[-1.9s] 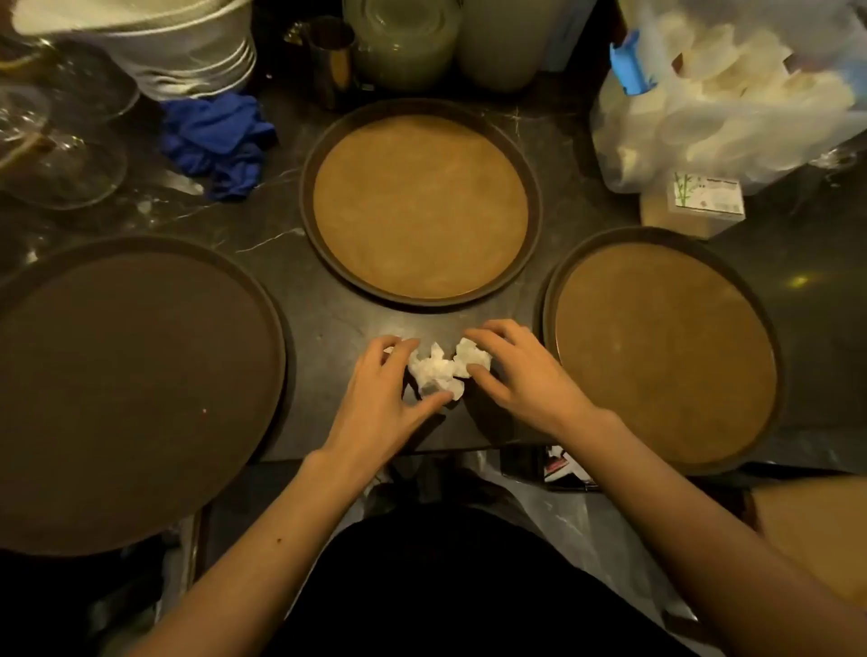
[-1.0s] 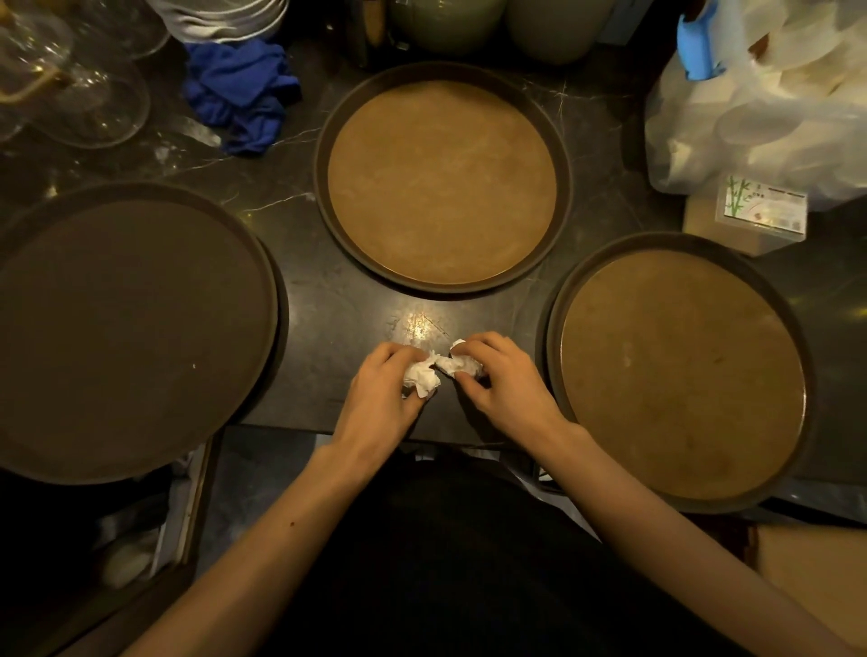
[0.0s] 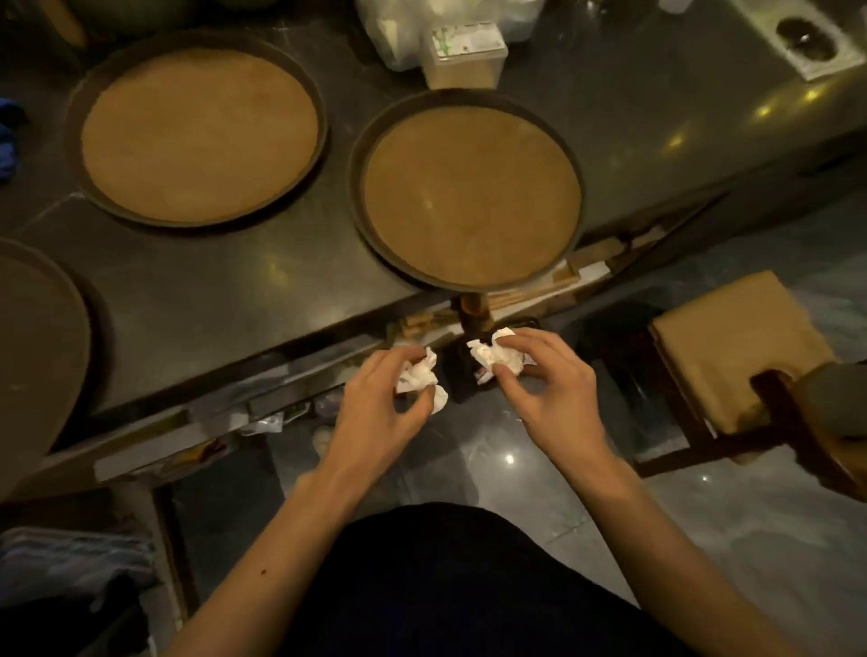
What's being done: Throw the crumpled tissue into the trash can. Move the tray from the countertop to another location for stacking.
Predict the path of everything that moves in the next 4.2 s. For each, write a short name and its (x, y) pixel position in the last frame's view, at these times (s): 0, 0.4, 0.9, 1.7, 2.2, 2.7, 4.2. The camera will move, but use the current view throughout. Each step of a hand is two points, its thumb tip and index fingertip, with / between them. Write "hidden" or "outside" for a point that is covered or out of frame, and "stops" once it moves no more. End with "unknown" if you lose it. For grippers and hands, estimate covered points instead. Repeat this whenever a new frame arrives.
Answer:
crumpled white tissue: (421, 378) (615, 476) (591, 408) (530, 365) (503, 362) (504, 364) hidden
crumpled white tissue: (497, 356) (666, 462) (659, 404) (555, 359) (527, 352) (526, 355) hidden
left hand: (443, 393)/(440, 364) (628, 484)/(629, 459) (604, 415)/(599, 394) (532, 368)/(526, 359) (507, 364)/(501, 356) (509, 367)/(502, 357) (567, 406)/(531, 372)
right hand: (508, 371)/(508, 347) (668, 474)/(670, 450) (660, 414)/(662, 394) (558, 364)/(555, 353) (530, 356)/(525, 345) (530, 361)/(526, 347) (585, 389)/(577, 343)

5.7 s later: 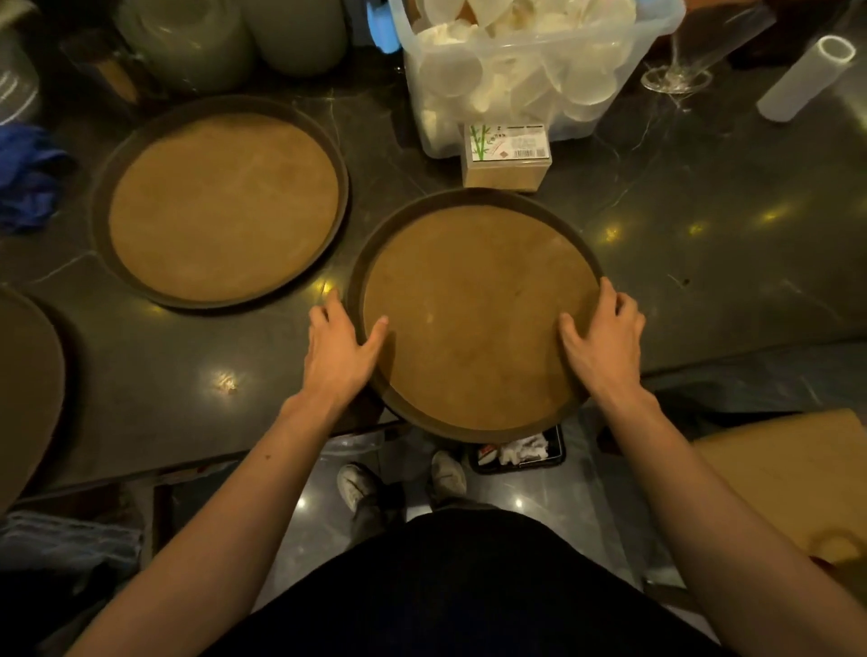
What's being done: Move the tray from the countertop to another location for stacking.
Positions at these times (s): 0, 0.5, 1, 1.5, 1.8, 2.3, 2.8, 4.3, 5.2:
round tan-lined tray: (477, 316) (473, 325) (429, 354) (235, 478) outside outside outside outside outside
left hand: (385, 316)/(330, 288) (382, 301)/(333, 286) (322, 357)/(261, 345) (77, 579)/outside outside outside outside outside outside
right hand: (562, 314)/(608, 279) (562, 314)/(610, 297) (526, 319)/(567, 285) (312, 385)/(344, 320) (108, 543)/(143, 451) outside outside outside/(23, 290) outside/(23, 289)

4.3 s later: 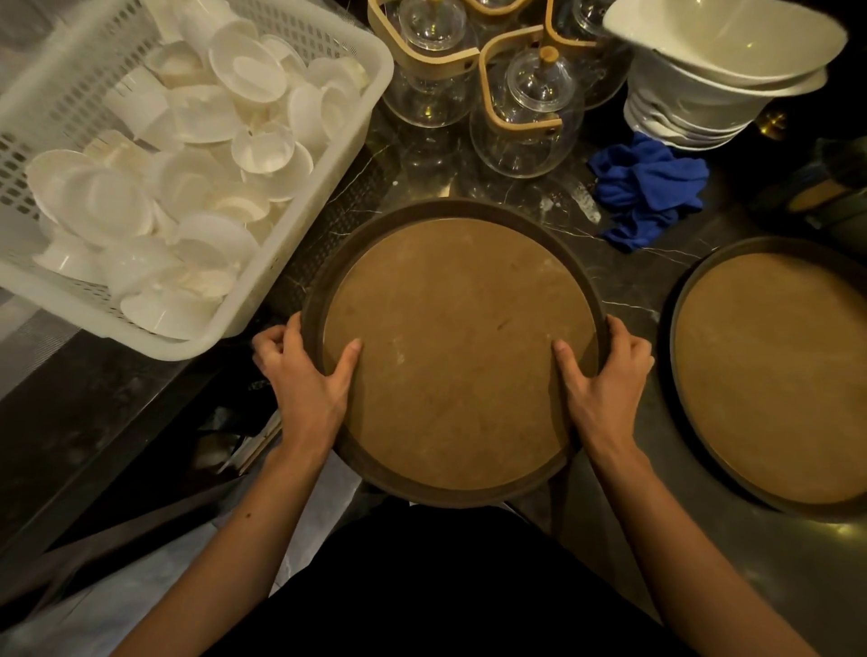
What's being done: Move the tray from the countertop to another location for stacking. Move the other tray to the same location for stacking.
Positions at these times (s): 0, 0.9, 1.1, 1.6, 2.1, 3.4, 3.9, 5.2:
round tan-lined tray: (782, 377) (782, 377) (782, 377) (782, 377) (782, 377) (792, 382) (760, 374) (781, 473)
left hand: (360, 341)/(305, 316) (351, 350)/(290, 314) (357, 377)/(300, 338) (387, 447)/(352, 396) (513, 560)/(504, 481) (782, 353)/(747, 292) (747, 317)/(705, 259) (761, 435)/(690, 354)
right hand: (556, 342)/(607, 316) (556, 348)/(609, 316) (559, 364)/(609, 323) (570, 431)/(606, 387) (647, 583)/(702, 530) outside outside outside

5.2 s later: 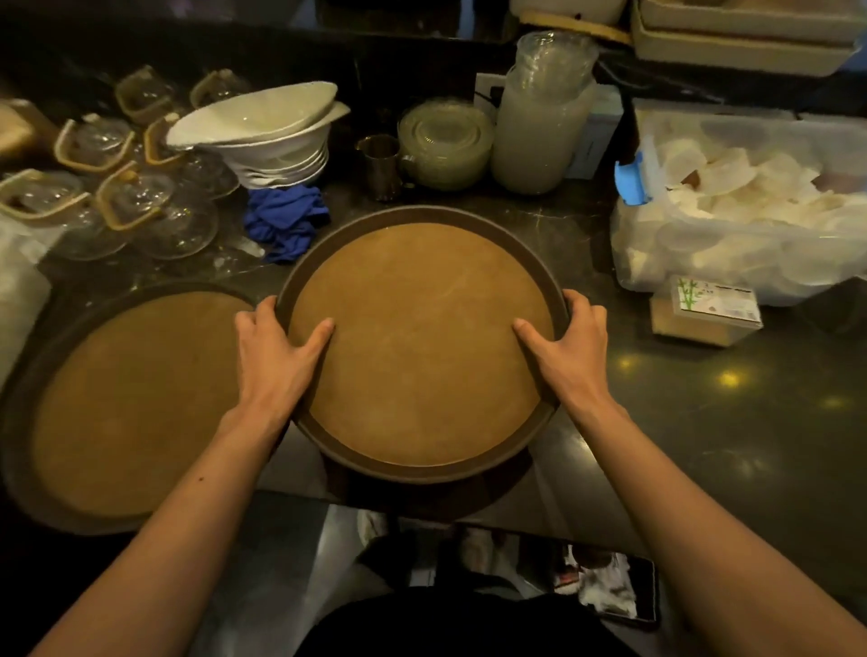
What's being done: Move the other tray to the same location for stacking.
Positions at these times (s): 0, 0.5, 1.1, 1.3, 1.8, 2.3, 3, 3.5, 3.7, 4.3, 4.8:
round tan-lined tray: (423, 344) (258, 420) (113, 485) (132, 458) (175, 409) (175, 402) (170, 400) (171, 400) (172, 401) (150, 408) (104, 393)
left hand: (326, 322)/(267, 299) (122, 424)/(46, 407) outside outside (52, 434)/outside (64, 429)/(7, 430) (52, 421)/outside (46, 423)/outside (48, 422)/(7, 435) (26, 414)/(9, 414) outside
right hand: (512, 321)/(559, 289) (352, 377)/(399, 328) (192, 423)/(243, 366) (203, 394)/(251, 342) (240, 347)/(271, 309) (240, 341)/(269, 304) (246, 332)/(266, 305) (243, 331)/(275, 307) (237, 335)/(279, 327) (227, 355)/(264, 331) (225, 322)/(255, 280)

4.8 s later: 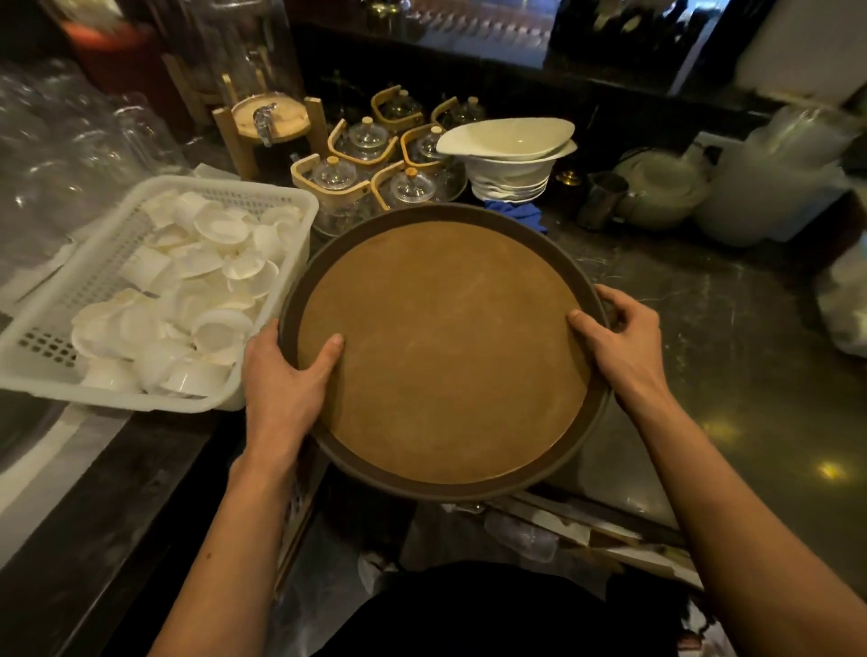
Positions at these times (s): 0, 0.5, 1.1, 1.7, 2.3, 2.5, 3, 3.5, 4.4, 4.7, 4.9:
round tan-lined tray: (444, 351) (464, 408) hidden hidden hidden hidden hidden hidden hidden hidden hidden
left hand: (342, 332)/(300, 316) (285, 438)/(181, 408) unknown
right hand: (573, 309)/(591, 278) (622, 278)/(624, 228) unknown

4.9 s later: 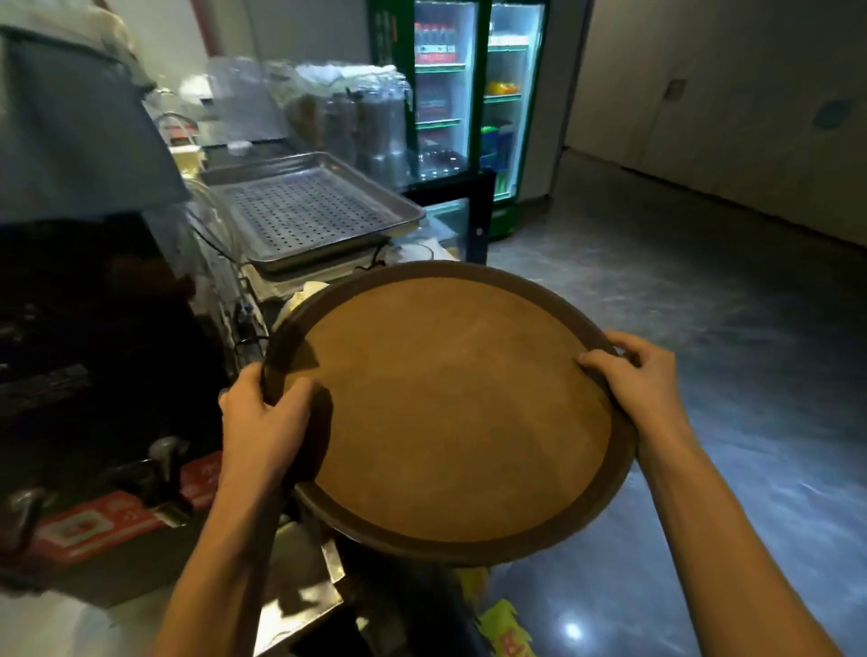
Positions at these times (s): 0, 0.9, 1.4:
round tan-lined tray: (450, 410) (430, 373) (428, 375)
left hand: (317, 368)/(303, 359) (302, 358)/(298, 359) (301, 368)/(302, 375)
right hand: (577, 355)/(583, 333) (522, 297)/(521, 293) (526, 310)/(525, 291)

